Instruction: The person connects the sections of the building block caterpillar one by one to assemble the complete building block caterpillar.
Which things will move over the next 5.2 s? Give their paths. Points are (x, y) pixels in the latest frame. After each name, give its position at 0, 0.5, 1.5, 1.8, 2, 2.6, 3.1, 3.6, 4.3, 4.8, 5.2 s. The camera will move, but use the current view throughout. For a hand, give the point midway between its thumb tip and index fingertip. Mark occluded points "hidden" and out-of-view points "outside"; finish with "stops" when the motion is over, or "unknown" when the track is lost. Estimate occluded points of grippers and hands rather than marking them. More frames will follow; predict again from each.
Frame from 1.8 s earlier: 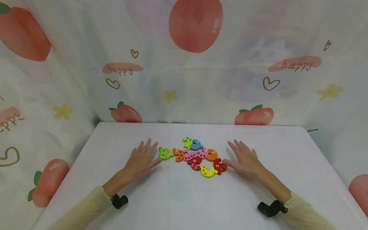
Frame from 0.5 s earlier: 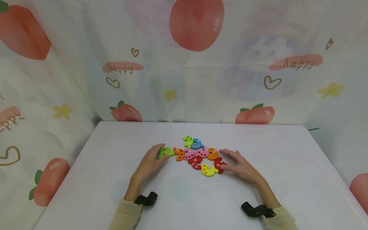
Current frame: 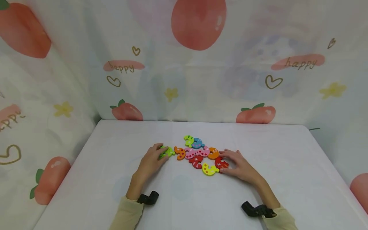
green caterpillar head block: (167, 152) (167, 152) (162, 155) (162, 155) (162, 155) (162, 155) (162, 157) stops
red caterpillar segment: (221, 164) (221, 163) (225, 160) (229, 158) (228, 156) (230, 157) (218, 153) (172, 164) stops
left hand: (175, 152) (175, 152) (169, 155) (169, 156) (169, 155) (170, 156) (168, 158) stops
right hand: (225, 162) (227, 160) (229, 159) (234, 155) (233, 155) (234, 156) (222, 154) (177, 164) (175, 161) stops

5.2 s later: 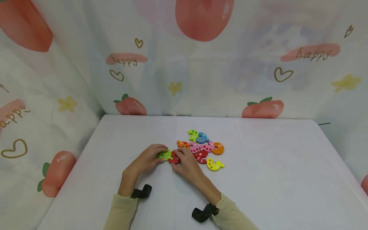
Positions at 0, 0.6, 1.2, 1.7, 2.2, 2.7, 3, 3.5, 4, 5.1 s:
left hand: (173, 156) (173, 156) (173, 156) (173, 156) (173, 156) (173, 155) (174, 155) (176, 155) (180, 156) (182, 157)
right hand: (179, 157) (179, 158) (179, 158) (179, 158) (179, 158) (179, 157) (179, 158) (181, 157) (191, 148) (191, 154)

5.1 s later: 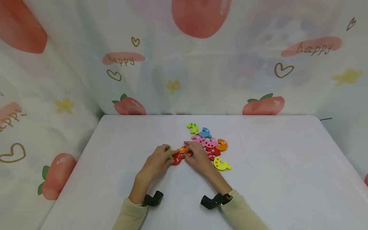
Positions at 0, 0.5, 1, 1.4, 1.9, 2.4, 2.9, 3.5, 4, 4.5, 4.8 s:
right hand: (191, 154) (191, 156) (192, 156) (191, 157) (190, 154) (188, 155) (188, 155) (188, 155) (187, 154) (191, 152) (197, 145)

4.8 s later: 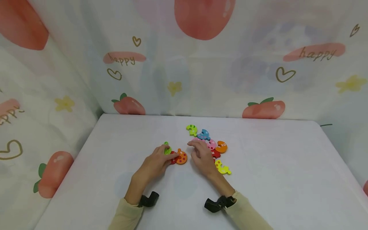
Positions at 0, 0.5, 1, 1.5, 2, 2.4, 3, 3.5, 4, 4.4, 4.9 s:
pink dotted caterpillar segment: (198, 142) (197, 144) (195, 146) (194, 146) (192, 147) (190, 150) (183, 153) stops
right hand: (196, 147) (202, 143) (199, 147) (198, 148) (197, 148) (194, 150) (188, 154) (188, 154) (187, 155) (189, 153) (193, 149)

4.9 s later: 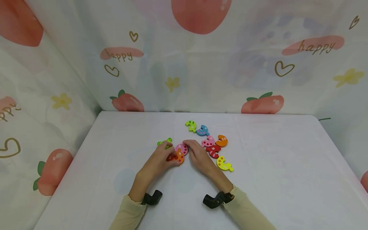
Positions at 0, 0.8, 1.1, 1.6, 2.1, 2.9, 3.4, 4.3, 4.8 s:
green caterpillar head block: (165, 143) (165, 143) (165, 143) (165, 143) (165, 143) (161, 143) (160, 142) (159, 137) (158, 136)
red caterpillar segment: (171, 156) (171, 156) (171, 156) (171, 156) (171, 156) (167, 156) hidden hidden (159, 147)
orange dotted caterpillar segment: (179, 157) (179, 158) (179, 157) (179, 157) (180, 158) (174, 158) (174, 156) (168, 151) (166, 151)
pink dotted caterpillar segment: (182, 149) (183, 149) (183, 149) (183, 149) (183, 149) (178, 148) (178, 148) (173, 145) (171, 144)
left hand: (185, 160) (185, 159) (185, 158) (185, 158) (185, 158) (182, 155) (184, 154) (179, 151) (176, 150)
right hand: (192, 145) (192, 145) (193, 145) (193, 145) (195, 144) (198, 142) (198, 142) (197, 143) (194, 127)

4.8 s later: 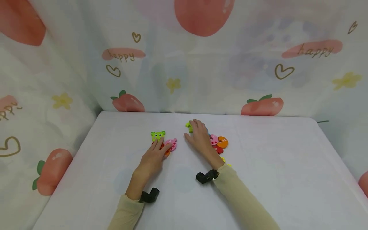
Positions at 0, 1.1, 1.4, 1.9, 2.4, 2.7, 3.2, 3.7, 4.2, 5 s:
green striped caterpillar segment: (190, 127) (178, 138) (178, 138) stops
right hand: (194, 127) (181, 137) (181, 138) (181, 138) (181, 138) (180, 138) (183, 138) stops

